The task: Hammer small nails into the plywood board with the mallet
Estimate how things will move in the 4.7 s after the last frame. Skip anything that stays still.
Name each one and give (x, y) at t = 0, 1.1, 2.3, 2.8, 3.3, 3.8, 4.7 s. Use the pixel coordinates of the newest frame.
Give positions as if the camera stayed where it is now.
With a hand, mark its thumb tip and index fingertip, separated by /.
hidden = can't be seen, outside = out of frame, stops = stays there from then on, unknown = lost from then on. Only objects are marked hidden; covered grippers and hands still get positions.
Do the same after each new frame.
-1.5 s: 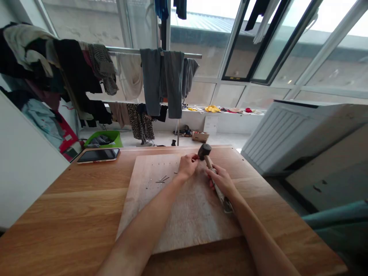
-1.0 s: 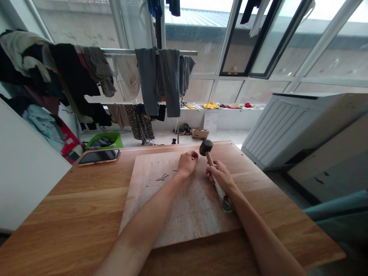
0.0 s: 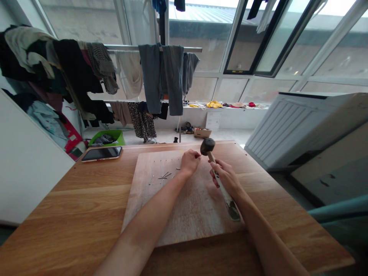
small metal nail: (178, 169) (178, 169) hidden (193, 157) stops
left hand: (199, 157)/(202, 157) (198, 158)/(201, 157) (186, 159)/(189, 159) (190, 158)/(194, 159) stops
right hand: (210, 163)/(208, 164) (209, 163)/(207, 164) (208, 162)/(207, 163) (208, 162)/(206, 162) (207, 162)/(205, 162) (206, 165)/(201, 161) (204, 166)/(200, 164)

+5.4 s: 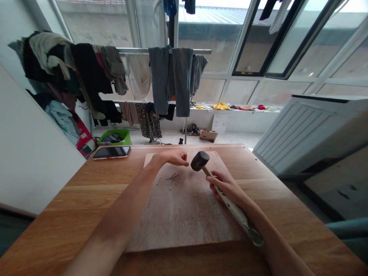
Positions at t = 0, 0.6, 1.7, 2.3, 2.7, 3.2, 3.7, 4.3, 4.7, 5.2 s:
black rubber mallet with worn pale handle: (221, 193) (217, 193) (219, 188) (210, 182) stops
small metal nail: (172, 176) (182, 164) (192, 161) stops
small metal nail: (171, 179) (171, 179) (171, 179) (171, 179) (171, 179) (171, 179) (171, 179) (182, 162) (184, 160) (185, 161)
left hand: (186, 167)/(184, 165) (181, 166)/(181, 166) (191, 163)/(192, 161) (190, 162)/(193, 162) (190, 162)/(193, 162) (191, 162)/(194, 163) (181, 182)/(176, 175) (180, 163)/(182, 164) (181, 162)/(184, 164) (183, 162)/(186, 163)
right hand: (205, 178)/(209, 182) (203, 177)/(209, 184) (209, 170)/(207, 170) (205, 165)/(200, 164) (200, 167)/(200, 171) (199, 167)/(199, 170) (200, 167)/(198, 166) (200, 167)/(199, 169) (200, 168)/(199, 169) (200, 168)/(200, 172)

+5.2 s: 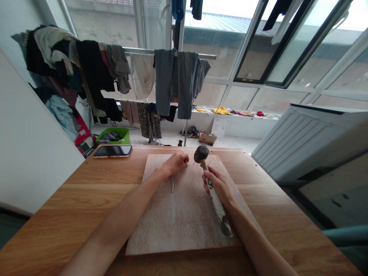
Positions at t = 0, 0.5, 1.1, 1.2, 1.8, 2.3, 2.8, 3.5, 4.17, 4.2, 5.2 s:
black rubber mallet with worn pale handle: (211, 187) (210, 180) (204, 184) stops
small metal nail: (166, 179) (166, 179) (166, 179) (166, 179) (166, 179) (166, 179) (166, 179) (166, 179) (179, 164) (179, 165) (181, 161)
left hand: (185, 164)/(188, 165) (188, 163)/(188, 164) (188, 163)/(188, 164) (188, 163)/(188, 164) (188, 163)/(188, 164) (188, 162)/(187, 164) (188, 163)/(188, 164) (168, 170)/(168, 163) (176, 169)/(180, 165) (176, 169)/(179, 166) (178, 162)/(182, 163)
right hand: (203, 171)/(203, 174) (202, 164)/(200, 165) (198, 168)/(196, 168) (197, 168)/(194, 168) stops

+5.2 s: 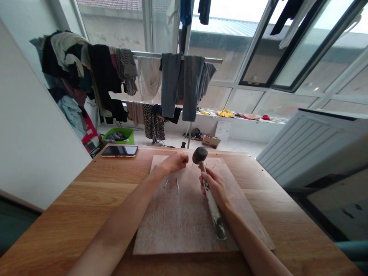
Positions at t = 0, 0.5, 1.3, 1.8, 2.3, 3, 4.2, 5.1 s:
black rubber mallet with worn pale handle: (208, 189) (203, 188) (202, 189) (202, 190) (205, 188) (204, 185) (193, 189) (197, 186)
small metal nail: (177, 182) (177, 182) (177, 182) (177, 182) (177, 182) (181, 165) (178, 163) (176, 165)
left hand: (183, 164)/(187, 165) (185, 164)/(185, 165) (184, 165)/(185, 166) (185, 165)/(185, 166) (181, 175)/(180, 171) (179, 168)/(182, 167) (179, 165)/(183, 156) (177, 185)/(180, 178)
right hand: (201, 172)/(198, 171) (197, 170)/(196, 173) (193, 172)/(194, 176) (194, 172)/(194, 176) (198, 170)/(199, 175) (197, 165)/(195, 166) (186, 171)/(186, 174) (192, 169)/(191, 171)

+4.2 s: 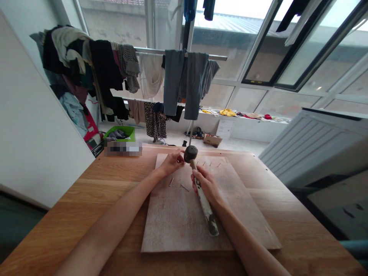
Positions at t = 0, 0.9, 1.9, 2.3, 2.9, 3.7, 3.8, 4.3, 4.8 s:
small metal nail: (185, 188) (185, 188) (178, 161) stops
small metal nail: (171, 182) (171, 182) (171, 182) (171, 182) (171, 182) (171, 182) (171, 182) (177, 178) (172, 162)
left hand: (183, 163)/(187, 154) (182, 183)/(185, 176) (179, 161)/(181, 159) (179, 162)/(181, 161) (177, 163)/(183, 157) (173, 181)/(167, 176) (174, 186)/(170, 178) (174, 181)/(174, 177) (168, 164)/(169, 165)

